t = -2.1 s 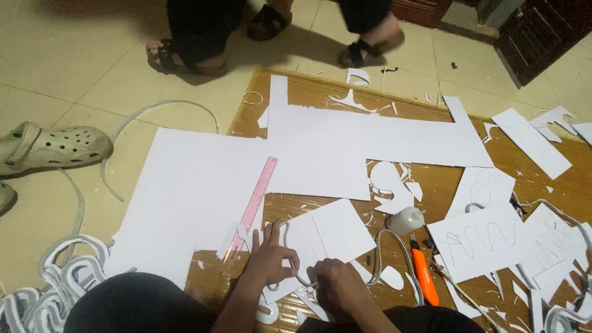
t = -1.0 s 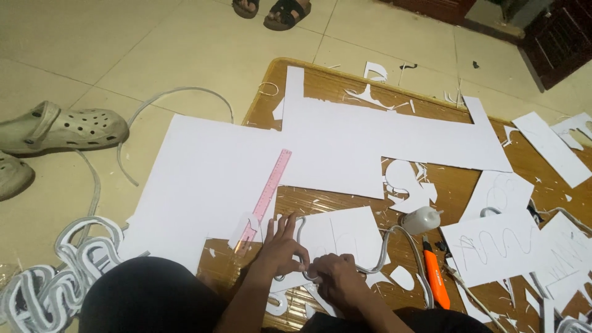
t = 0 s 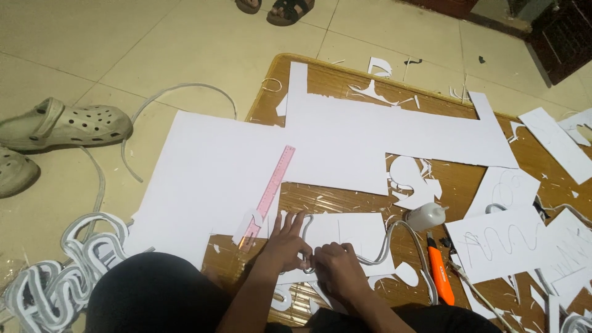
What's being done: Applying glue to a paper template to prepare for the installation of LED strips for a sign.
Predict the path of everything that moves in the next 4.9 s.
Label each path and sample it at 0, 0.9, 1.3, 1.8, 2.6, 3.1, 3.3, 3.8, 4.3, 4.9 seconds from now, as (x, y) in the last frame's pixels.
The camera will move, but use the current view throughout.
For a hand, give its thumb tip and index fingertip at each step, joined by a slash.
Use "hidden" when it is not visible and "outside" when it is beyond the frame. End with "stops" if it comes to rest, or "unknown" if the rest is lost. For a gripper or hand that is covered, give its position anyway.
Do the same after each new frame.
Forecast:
grey flexible LED strip: (314, 271) (314, 264) (313, 263) (313, 261) (328, 257) (325, 262) (323, 262) (319, 261) stops
left hand: (302, 267)/(306, 262) (300, 268)/(303, 245) (298, 265)/(303, 243) (304, 274)/(304, 246) (307, 273)/(308, 232) stops
right hand: (320, 268)/(316, 267) (312, 266)/(309, 262) (311, 266)/(308, 264) (316, 265)/(306, 264) (338, 253)/(333, 243) (333, 259)/(326, 262) (325, 257)/(322, 258) (321, 254)/(324, 258) (326, 255)/(324, 254) (325, 255)/(335, 246)

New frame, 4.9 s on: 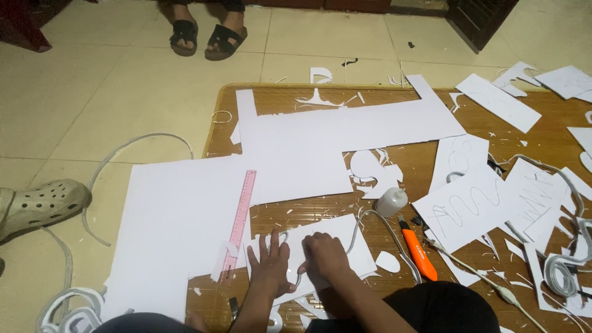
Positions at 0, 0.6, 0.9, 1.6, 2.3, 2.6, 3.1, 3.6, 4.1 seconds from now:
grey flexible LED strip: (300, 274) (301, 273) (301, 274) (297, 258) (298, 261) stops
left hand: (290, 289)/(282, 248) (290, 290)/(284, 247) (291, 291)/(283, 248) (291, 291)/(283, 244) (292, 289)/(282, 245) (292, 290)/(283, 247) (291, 289)/(283, 249) (294, 288)/(283, 254) (266, 274)/(258, 270)
right hand: (304, 268)/(311, 256) (305, 264)/(312, 259) (307, 257)/(307, 258) (294, 271)/(301, 256) (299, 256)/(300, 256) (306, 263)/(308, 258) (301, 277)/(308, 262) (302, 282)/(310, 263) (304, 284)/(309, 262)

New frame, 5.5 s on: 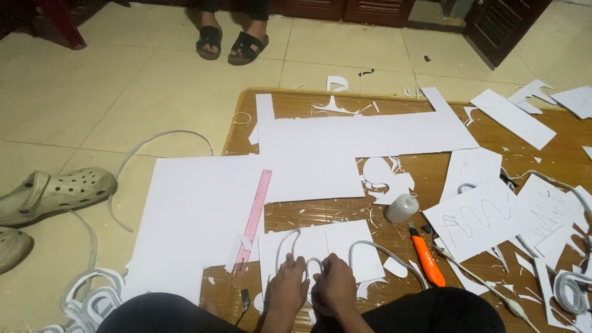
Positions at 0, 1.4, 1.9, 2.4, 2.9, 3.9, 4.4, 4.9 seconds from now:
left hand: (303, 282)/(301, 271) (304, 278)/(304, 274) (307, 277)/(304, 272) (309, 274)/(304, 266) (255, 273)/(248, 280) (270, 280)/(267, 279) stops
right hand: (318, 280)/(325, 273) (311, 282)/(319, 294) (319, 288)/(322, 293) (322, 292)/(322, 290) (317, 291)/(320, 287) stops

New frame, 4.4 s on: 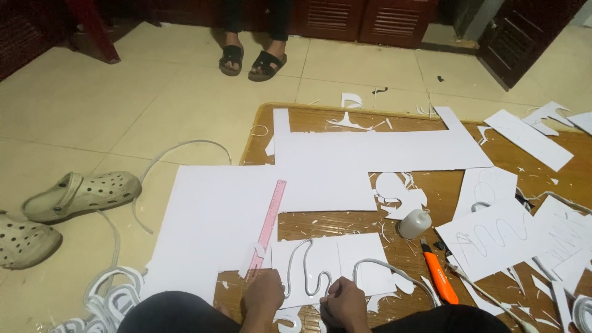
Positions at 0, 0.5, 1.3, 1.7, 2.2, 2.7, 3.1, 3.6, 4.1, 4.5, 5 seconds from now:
grey flexible LED strip: (325, 273) (324, 272) (323, 275) (325, 276) (308, 290) (312, 290) (314, 290) (311, 290) (309, 294) stops
left hand: (279, 288)/(277, 288) (283, 288)/(277, 287) (280, 288)/(275, 285) (281, 285)/(276, 284) (287, 271)/(277, 264) (281, 270)/(282, 268) stops
right hand: (327, 300)/(332, 301) (328, 301)/(334, 301) (324, 301)/(331, 302) (327, 303)/(334, 302) (316, 267)/(322, 254) (292, 247)/(291, 246) (292, 246)/(294, 247) (292, 248)/(291, 248) (288, 248)/(298, 241) (289, 248)/(303, 240) (291, 249)/(303, 243)

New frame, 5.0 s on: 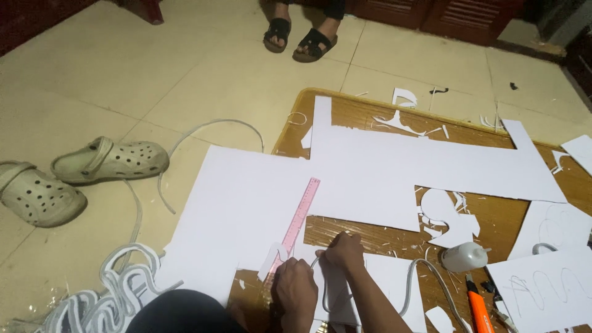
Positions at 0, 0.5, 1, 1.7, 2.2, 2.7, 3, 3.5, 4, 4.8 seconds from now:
grey flexible LED strip: (331, 310) (336, 310) (354, 292) (365, 297) (364, 293) (362, 299) (361, 293) (360, 295) (345, 306) (363, 295)
left hand: (306, 274)/(307, 274) (310, 275)/(308, 278) (299, 267)/(299, 272) (290, 306)/(289, 308) (305, 306)/(302, 306) (336, 316)/(338, 307) (336, 313)/(339, 301) (324, 304)/(323, 309) (320, 302)/(323, 310) (325, 306)/(319, 302)
right hand: (318, 254)/(332, 250) (323, 248)/(336, 250) (392, 300)/(394, 300) (400, 325)/(406, 325) (388, 331)/(399, 326) (390, 328)/(394, 316) (389, 319)/(395, 308) (370, 307)/(377, 295) (349, 303)/(347, 304) (437, 275)/(476, 285)

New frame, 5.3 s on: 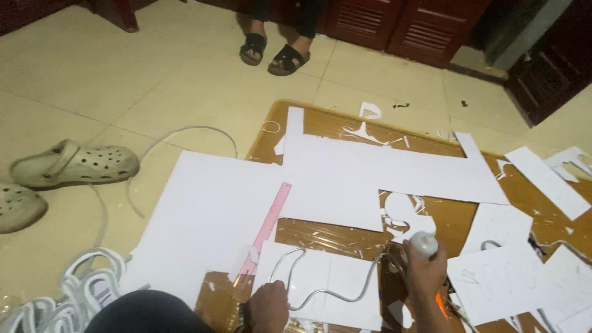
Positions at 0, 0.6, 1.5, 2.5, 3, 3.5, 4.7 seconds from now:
translucent glue bottle: (421, 248) (330, 301) (323, 303) (321, 301) (320, 301) (324, 300) (386, 243)
grey flexible LED strip: (320, 291) (301, 302) (299, 304) (298, 304) (297, 305) (299, 303) (321, 291)
right hand: (406, 245)/(427, 242) (331, 319)/(333, 284) (323, 318)/(323, 287) (325, 317)/(323, 286) (324, 318)/(323, 288) (324, 316)/(325, 285) (375, 244)/(400, 234)

